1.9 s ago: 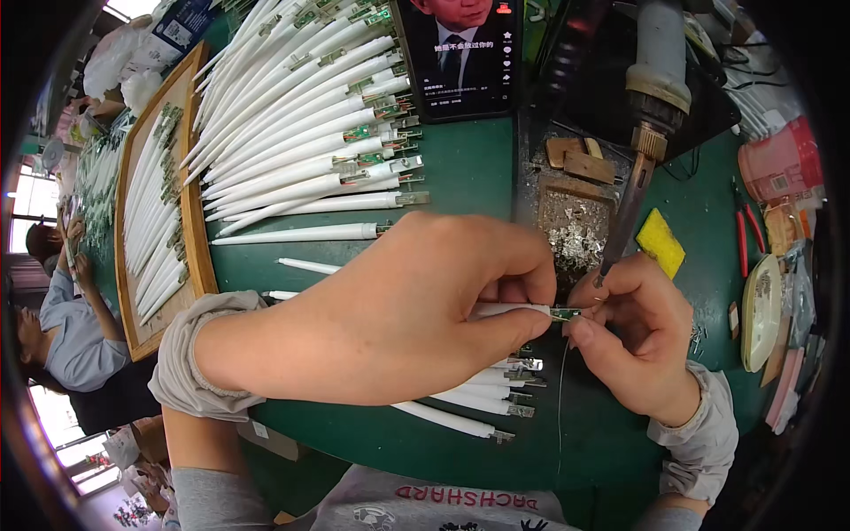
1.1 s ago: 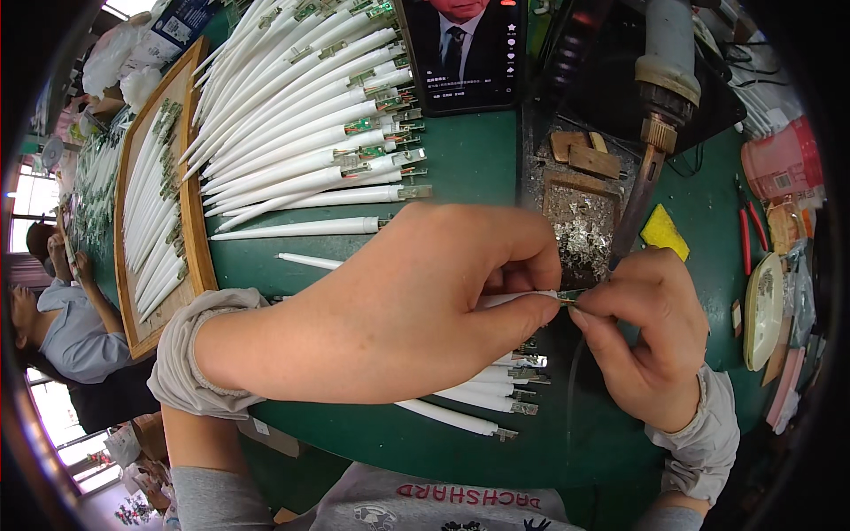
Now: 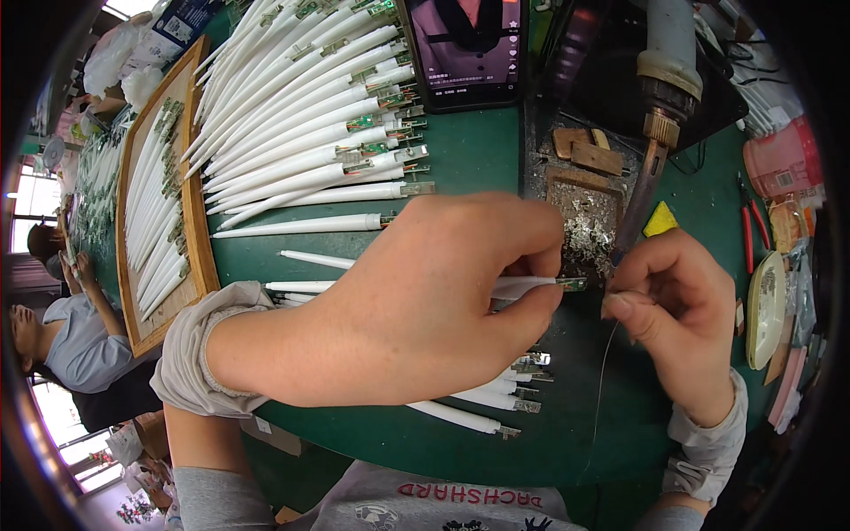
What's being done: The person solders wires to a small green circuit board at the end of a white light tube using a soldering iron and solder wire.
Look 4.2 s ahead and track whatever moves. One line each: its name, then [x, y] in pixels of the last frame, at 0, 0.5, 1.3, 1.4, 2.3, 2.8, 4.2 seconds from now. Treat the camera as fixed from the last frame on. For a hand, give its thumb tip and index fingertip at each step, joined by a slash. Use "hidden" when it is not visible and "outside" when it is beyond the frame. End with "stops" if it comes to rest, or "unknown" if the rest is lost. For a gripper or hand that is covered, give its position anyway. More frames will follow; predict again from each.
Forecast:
white light tube with circuit board: [515, 285] [515, 276] [529, 284] [526, 285] [517, 299] [512, 306] [514, 281]
thin solder wire: [606, 358] [617, 371] [576, 368] [576, 371] [589, 381] [591, 374] [595, 361]
left hand: [537, 299]/[529, 285] [551, 284]/[542, 278] [564, 289]/[570, 276] [561, 294]/[568, 280] [539, 317]/[554, 301] [552, 328]/[540, 312] [550, 293]/[540, 273]
right hand: [602, 317]/[628, 283] [634, 302]/[643, 281] [638, 290]/[654, 283] [637, 297]/[656, 286] [586, 321]/[596, 297] [588, 343]/[607, 314] [627, 278]/[637, 258]

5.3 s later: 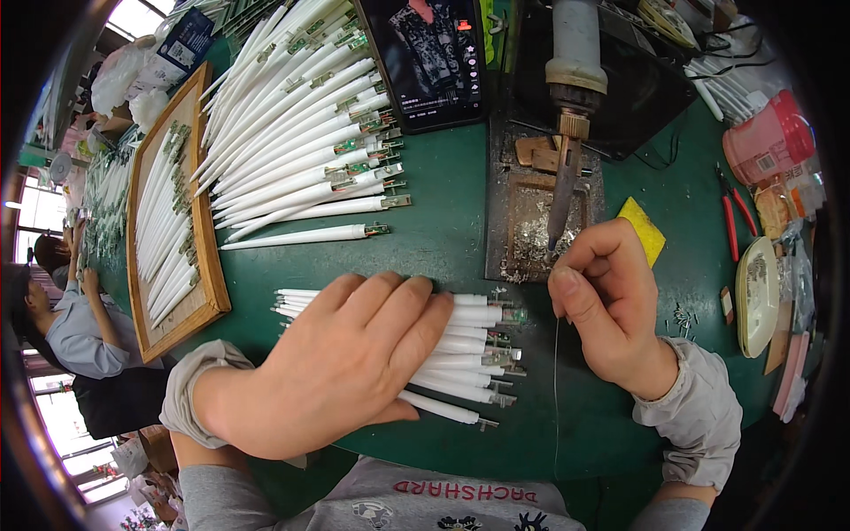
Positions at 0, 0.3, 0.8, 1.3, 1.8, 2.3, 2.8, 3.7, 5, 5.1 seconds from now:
bunch of white light tubes: [432, 356] [411, 398] [149, 145] [171, 168] [158, 168] stops
thin solder wire: [556, 356] [563, 350] [574, 341] [618, 351] [663, 362] [598, 462] [624, 371] [566, 391] [550, 364] [552, 363]
yellow sponge: [643, 230] [643, 230] [643, 230] [643, 230] [645, 231] [554, 309] [563, 217] [645, 230] stops
white light tube with circuit board: [305, 236] [305, 236] [305, 236] [305, 236] [305, 236] [250, 247] [251, 247] [479, 323] [481, 316] [482, 314]
left hand: [405, 408]/[442, 299] [407, 415]/[438, 360] [141, 169]/[142, 138] [172, 153]/[162, 146] [307, 253]/[317, 216] [361, 254]/[365, 232] [356, 261]/[365, 237] [502, 337]/[506, 317] [505, 332]/[505, 325] [506, 330]/[506, 323]
right hand: [557, 274]/[569, 261] [569, 253]/[580, 241] [590, 247]/[600, 246] [598, 280]/[606, 270] [652, 257]/[666, 231] [601, 323]/[602, 288] [594, 249]/[608, 240] [558, 334]/[560, 305] [556, 330]/[549, 296] [561, 327]/[555, 287]

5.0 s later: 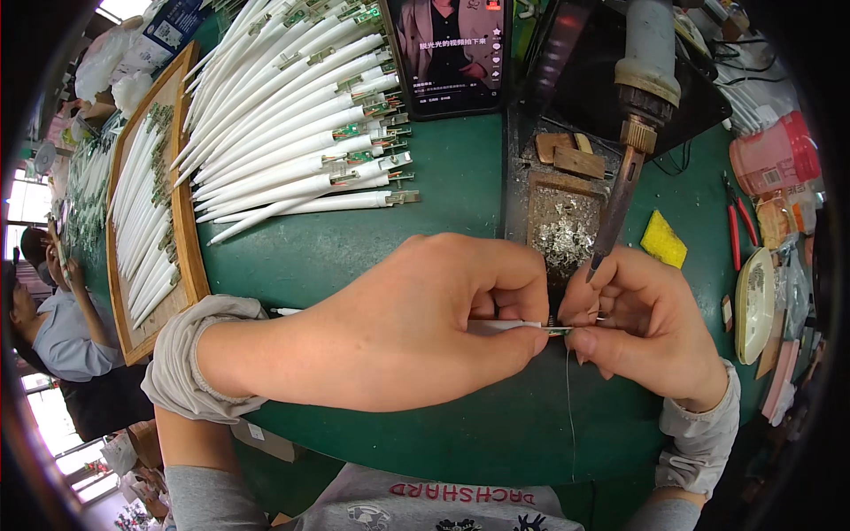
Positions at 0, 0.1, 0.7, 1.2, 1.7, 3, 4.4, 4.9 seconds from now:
thin solder wire: [568, 378] [570, 378] [564, 377] [565, 378] [565, 377] [576, 376] [580, 394] [578, 368]
white light tube with circuit board: [494, 325] [495, 322] [515, 319] [313, 309] [312, 305] [506, 290] [505, 310] [509, 277]
left hand: [522, 345]/[522, 336] [523, 343]/[524, 334] [531, 325]/[538, 313] [533, 328]/[544, 315] [532, 326]/[551, 307] [544, 299]/[548, 287] [535, 328]/[536, 316] [544, 297]/[542, 283]
right hand: [575, 344]/[570, 308] [581, 340]/[576, 299] [572, 331]/[571, 301] [576, 330]/[577, 303] [573, 328]/[577, 303] [613, 296]/[631, 279] [577, 342]/[574, 321] [610, 303]/[618, 276]

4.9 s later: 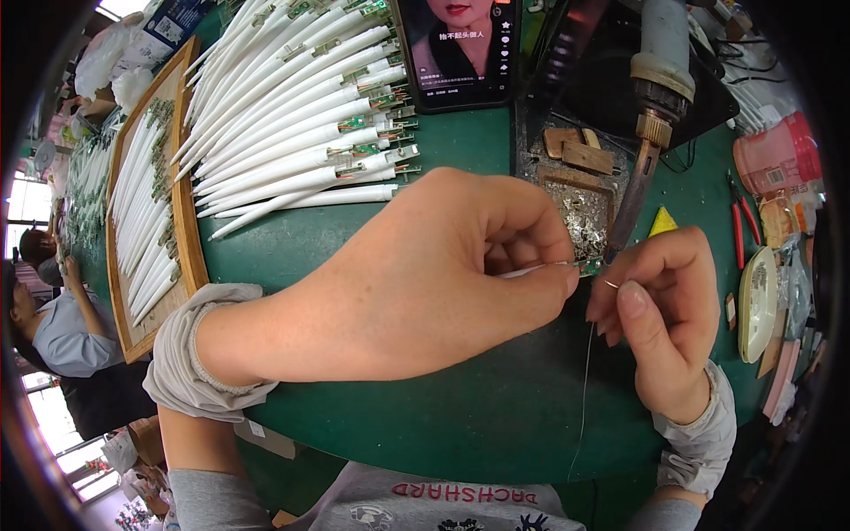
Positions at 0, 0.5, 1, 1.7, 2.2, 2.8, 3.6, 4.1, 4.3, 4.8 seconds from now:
thin solder wire: [587, 365] [587, 364] [592, 359] [609, 374] hidden hidden [588, 417] [581, 381] stops
white light tube with circuit board: [518, 272] [522, 273] [521, 267] [581, 264] [511, 353] [503, 407] stops
white light tube with circuit board: hidden hidden hidden hidden hidden hidden [241, 234] [315, 245] stops
left hand: [554, 292]/[551, 279] [558, 292]/[562, 275] [552, 286]/[555, 274] [554, 284]/[553, 271] [529, 360]/[535, 343] [483, 342]/[499, 311] [413, 254]/[433, 229] [538, 336]/[535, 311] [542, 336]/[537, 314] [545, 331]/[553, 308]
right hand: [620, 299]/[627, 272] [630, 288]/[636, 260] [631, 278]/[638, 253] [656, 262]/[653, 255] unknown

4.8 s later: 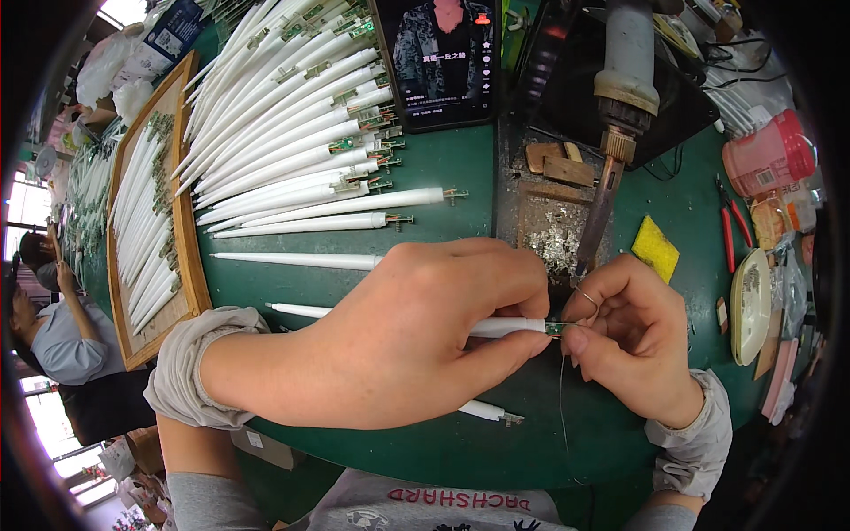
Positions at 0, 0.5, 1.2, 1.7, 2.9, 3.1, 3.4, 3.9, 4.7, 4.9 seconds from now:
thin solder wire: [560, 385] [563, 381] [560, 384] [559, 382] [591, 383] [588, 384] [577, 388] [533, 386] [547, 383] [544, 391]
white light tube with circuit board: [497, 327] [496, 300] [494, 288] [490, 283] [512, 338] [333, 313] [422, 341] stops
white light tube with circuit board: [305, 260] [305, 260] [305, 260] [305, 260] [305, 260] [305, 260] [232, 256] [483, 324] [485, 303] [487, 292]
left hand: [526, 340]/[532, 318] [528, 317]/[525, 297] [533, 299]/[529, 285] [529, 291]/[522, 277] [511, 343]/[509, 322] [475, 369]/[486, 342] [373, 275]/[378, 252] [503, 342]/[508, 320] [524, 315]/[514, 303] [533, 300]/[516, 293]
right hand: [565, 340]/[575, 309] [597, 306]/[602, 278] [599, 309]/[610, 291] [603, 304]/[606, 285] [605, 283]/[608, 278] [600, 286]/[602, 281] [580, 303]/[588, 290] [555, 335]/[555, 310] [598, 290]/[589, 278] [589, 306]/[591, 295]

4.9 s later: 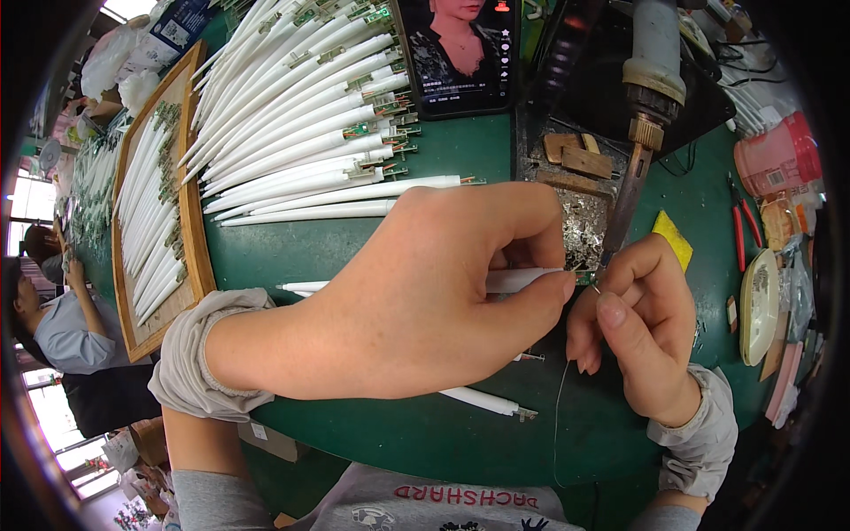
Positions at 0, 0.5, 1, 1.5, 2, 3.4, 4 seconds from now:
thin solder wire: [560, 385] [563, 382] [567, 375] [577, 380] [578, 374] stops
white light tube with circuit board: [511, 280] [513, 280] [508, 279] [518, 301] [524, 287] [590, 265] [507, 276]
left hand: [551, 291]/[535, 284] [552, 288]/[544, 282] [545, 287]/[535, 281] [546, 314]/[537, 299] [549, 309]/[541, 296] [555, 276]/[552, 277] [537, 286]/[533, 280]
right hand: [607, 298]/[608, 288] [610, 292]/[611, 281] [616, 296]/[621, 280] [578, 309]/[592, 293] [641, 295]/[632, 249] [613, 293]/[612, 278] [624, 279]/[617, 269]

